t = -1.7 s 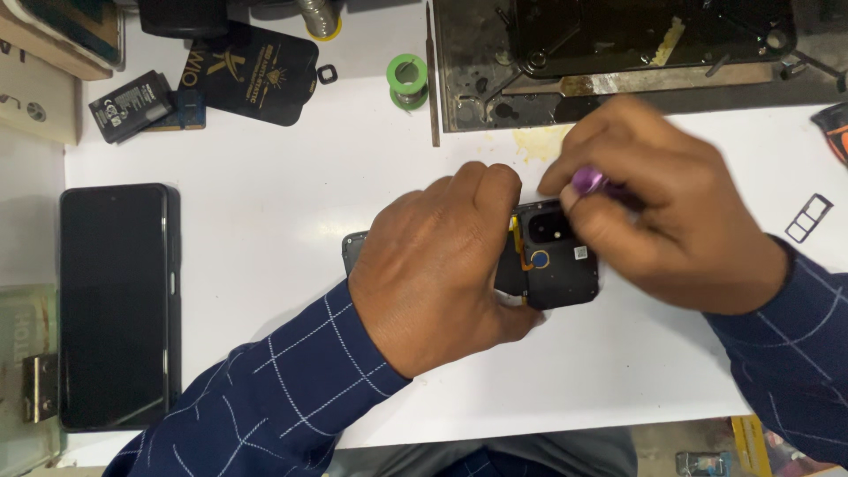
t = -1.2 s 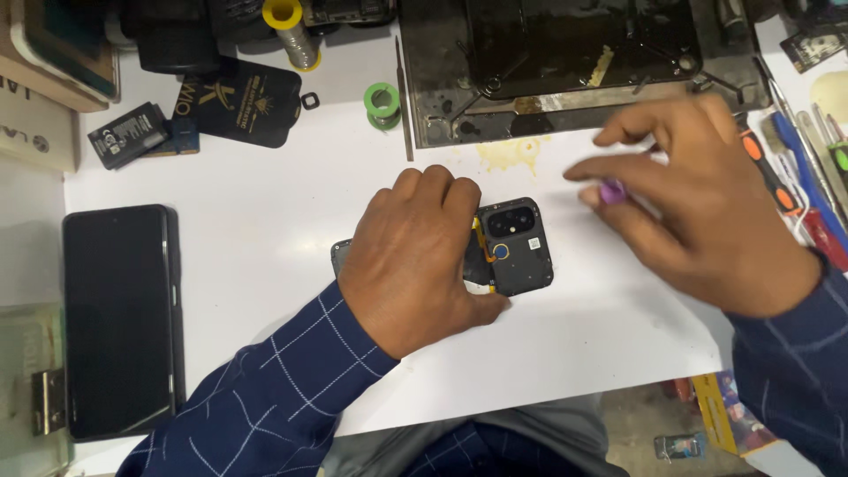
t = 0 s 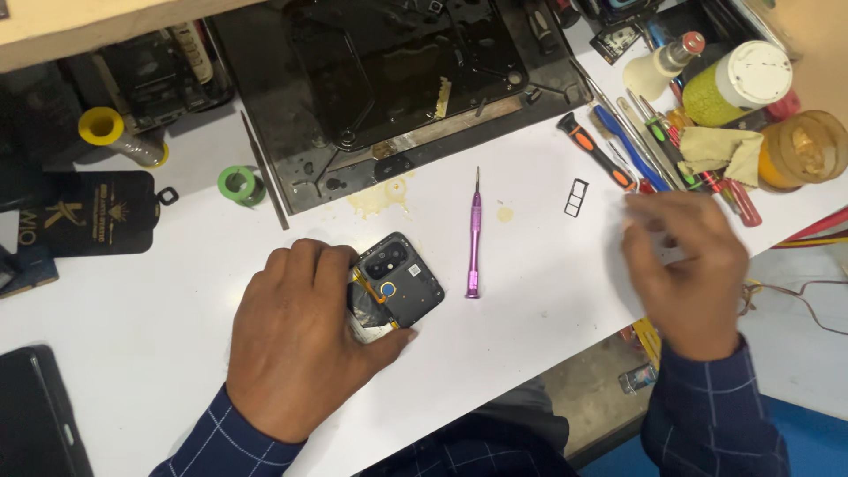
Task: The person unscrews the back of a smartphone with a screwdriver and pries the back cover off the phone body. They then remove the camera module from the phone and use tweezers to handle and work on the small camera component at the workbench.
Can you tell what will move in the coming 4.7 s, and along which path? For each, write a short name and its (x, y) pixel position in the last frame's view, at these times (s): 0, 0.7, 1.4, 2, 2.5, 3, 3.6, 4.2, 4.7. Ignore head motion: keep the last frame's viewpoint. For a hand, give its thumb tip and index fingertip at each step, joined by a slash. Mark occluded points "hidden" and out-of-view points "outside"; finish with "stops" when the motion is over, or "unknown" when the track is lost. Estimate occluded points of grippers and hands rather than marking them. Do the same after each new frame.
pale yellow cloth: (722, 151) (722, 151) (719, 149) (717, 148) (761, 149) stops
right hand: (629, 222)/(631, 197) (668, 173)/(668, 161) (700, 138)/(704, 129) (711, 174)/(735, 162) (758, 133)/(755, 138) (712, 177)/(711, 174) (757, 216)/(767, 205) (741, 211)/(748, 196) (710, 204)/(721, 189)

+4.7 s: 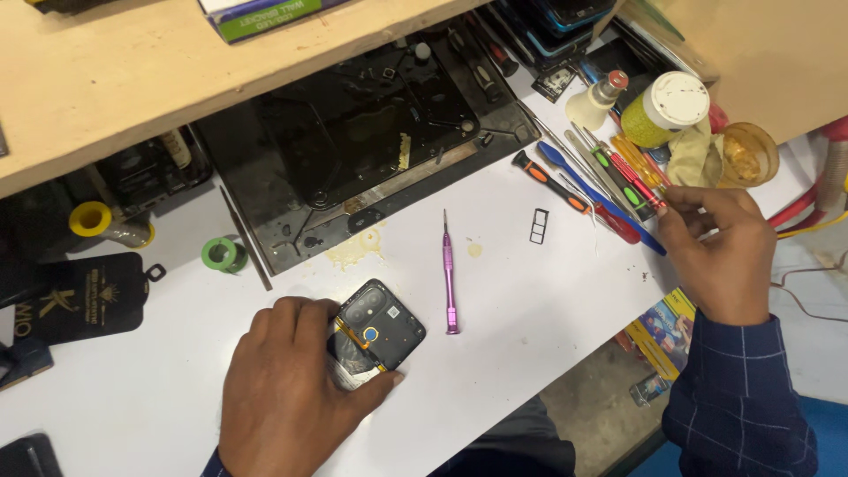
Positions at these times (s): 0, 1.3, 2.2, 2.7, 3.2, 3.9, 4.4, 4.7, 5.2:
purple precision screwdriver: (449, 274) (449, 274) (449, 274) (449, 274) (479, 248) (528, 240) stops
orange and black screwdriver: (553, 183) (582, 230) (550, 271) (506, 329) (520, 300) (508, 351) (507, 351) (506, 347) (474, 298)
left hand: (386, 386)/(330, 313) (392, 385)/(337, 312) (390, 378)/(336, 304) stops
right hand: (665, 214)/(673, 199) (601, 226)/(589, 243) (530, 276)/(535, 275) (493, 331)/(490, 315) (501, 297)/(504, 290) (491, 346)/(492, 330) (492, 353)/(492, 337) (487, 347)/(489, 334) (443, 315)/(460, 304)

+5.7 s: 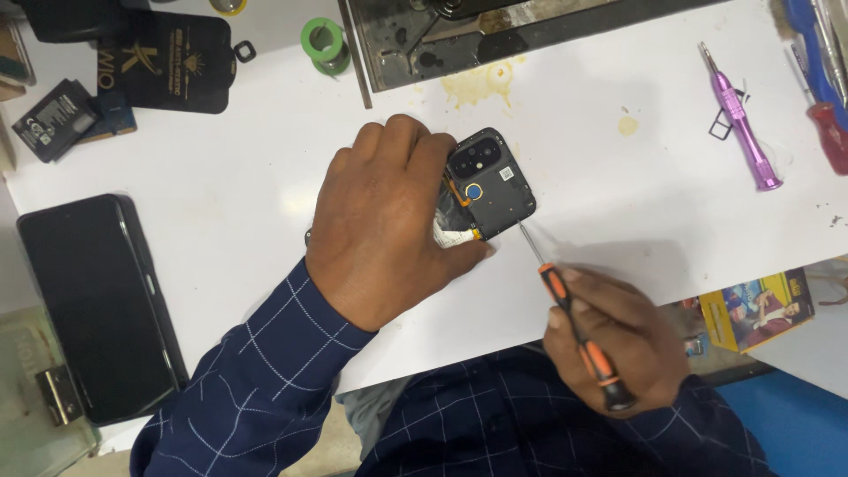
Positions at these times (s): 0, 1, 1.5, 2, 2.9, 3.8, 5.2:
orange and black screwdriver: (580, 331) (633, 211) (623, 293) (582, 327) (627, 306) (590, 262) (579, 188)
left hand: (478, 255)/(447, 149) (480, 248)/(446, 145) (479, 251)/(448, 150) (495, 245)/(457, 147) (491, 240)/(456, 142) (493, 242)/(460, 141) (493, 211)/(463, 135)
right hand: (548, 302)/(557, 315) (582, 227)/(594, 210) (576, 283)/(587, 260) (547, 313)/(584, 313) (602, 288)/(627, 277) (552, 252)/(560, 222) (535, 202)/(539, 162)

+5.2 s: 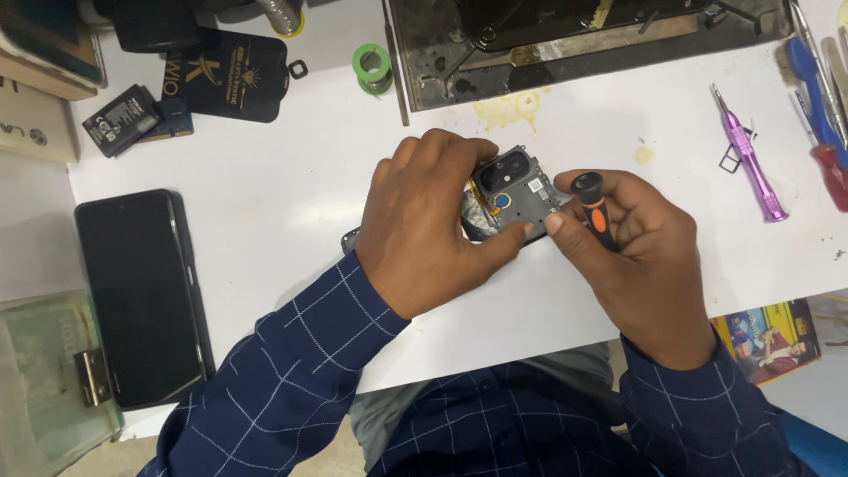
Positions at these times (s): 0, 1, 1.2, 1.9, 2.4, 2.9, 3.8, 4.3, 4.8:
orange and black screwdriver: (595, 212) (721, 224) (704, 254) (718, 240) (781, 181) (714, 201) (522, 150) (505, 139) (542, 144)
black motherboard cover with camera window: (518, 193) (601, 214) (587, 224) (588, 218) (683, 152) (665, 144) stops
left hand: (514, 229)/(490, 157) (489, 211)/(484, 150) (522, 210)/(526, 168) (516, 232)/(539, 198) (495, 224)/(485, 164) (485, 218)/(476, 162) (507, 263)/(463, 176) stops
right hand: (553, 222)/(558, 186) (659, 239)/(669, 202) (639, 255)/(667, 209) (648, 234)/(652, 221) (717, 180)/(734, 171) (671, 190)/(679, 174) (514, 175)/(501, 173) (487, 171)/(502, 172) (516, 178)/(493, 164)

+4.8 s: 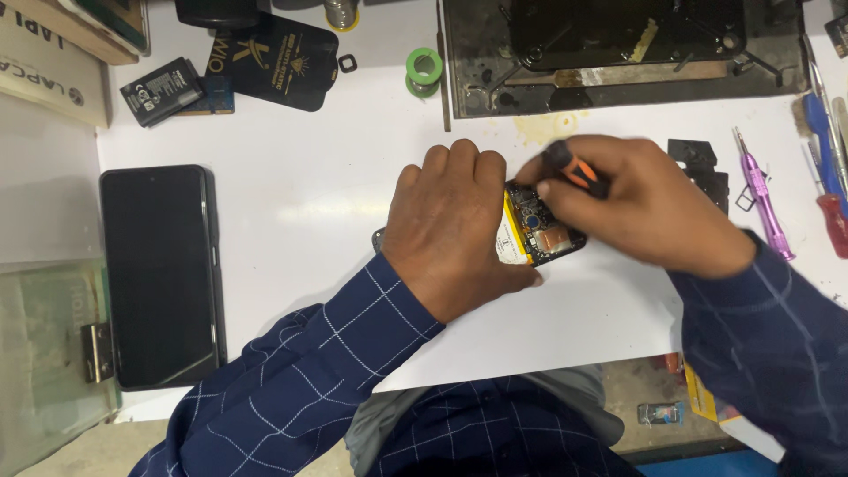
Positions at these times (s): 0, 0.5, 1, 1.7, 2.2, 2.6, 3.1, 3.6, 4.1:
orange and black screwdriver: (575, 168) (665, 235) (683, 242) (643, 272) (769, 213) (829, 235) (798, 274) (798, 196) (780, 246)
blue fingerprint sensor with flex cable: (533, 221) (532, 222) (536, 220) (594, 260) (736, 193) (711, 195) stops
left hand: (531, 280)/(497, 188) (520, 222)/(516, 193) (516, 212)/(516, 208) (563, 251)/(557, 226) (531, 226)/(522, 192) (516, 235)/(507, 174) (538, 255)/(503, 178) (527, 284)/(514, 166) (529, 279)/(522, 153)
right hand: (546, 198)/(524, 182) (617, 237)/(608, 219) (636, 242)/(629, 225) (600, 275)/(606, 269) (735, 208)/(755, 215) (781, 221)/(766, 233) (828, 264)/(783, 249) (792, 217)/(809, 202) (838, 238)/(780, 233)

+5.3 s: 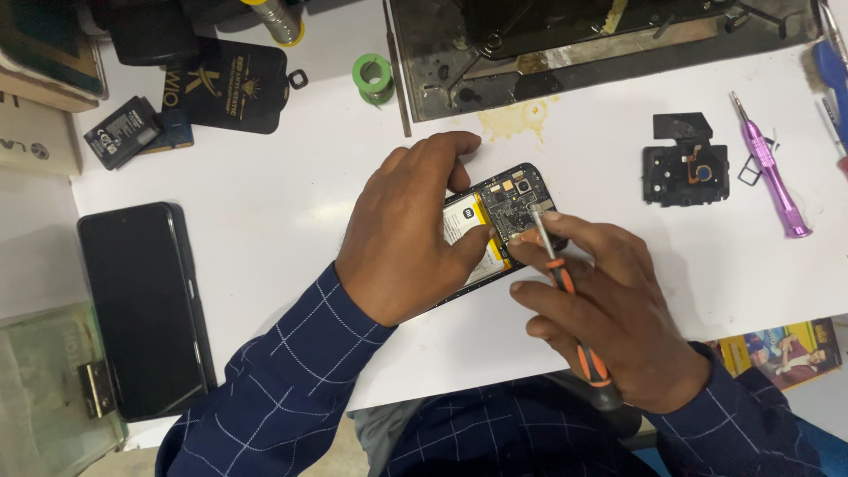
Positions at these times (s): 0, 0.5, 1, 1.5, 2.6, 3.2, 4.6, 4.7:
orange and black screwdriver: (574, 311) (571, 304) (645, 277) (665, 196) (593, 159) (576, 162) (589, 157) (586, 153)
opened smartphone body: (474, 229) (476, 229) (476, 228) (480, 226) (490, 230) (495, 235) stops
left hand: (482, 230)/(471, 144) (481, 230)/(472, 147) (479, 233)/(481, 184) (504, 270)/(479, 182) (516, 282)/(483, 141) (511, 281)/(485, 194) (513, 282)/(507, 203) (512, 280)/(511, 201)
right hand: (521, 325)/(519, 291) (526, 309)/(525, 285) (610, 255)/(619, 210) (635, 232)/(652, 195) (568, 156)/(532, 131) (555, 159)/(517, 131) (562, 152)/(530, 143) (565, 158)/(534, 149)

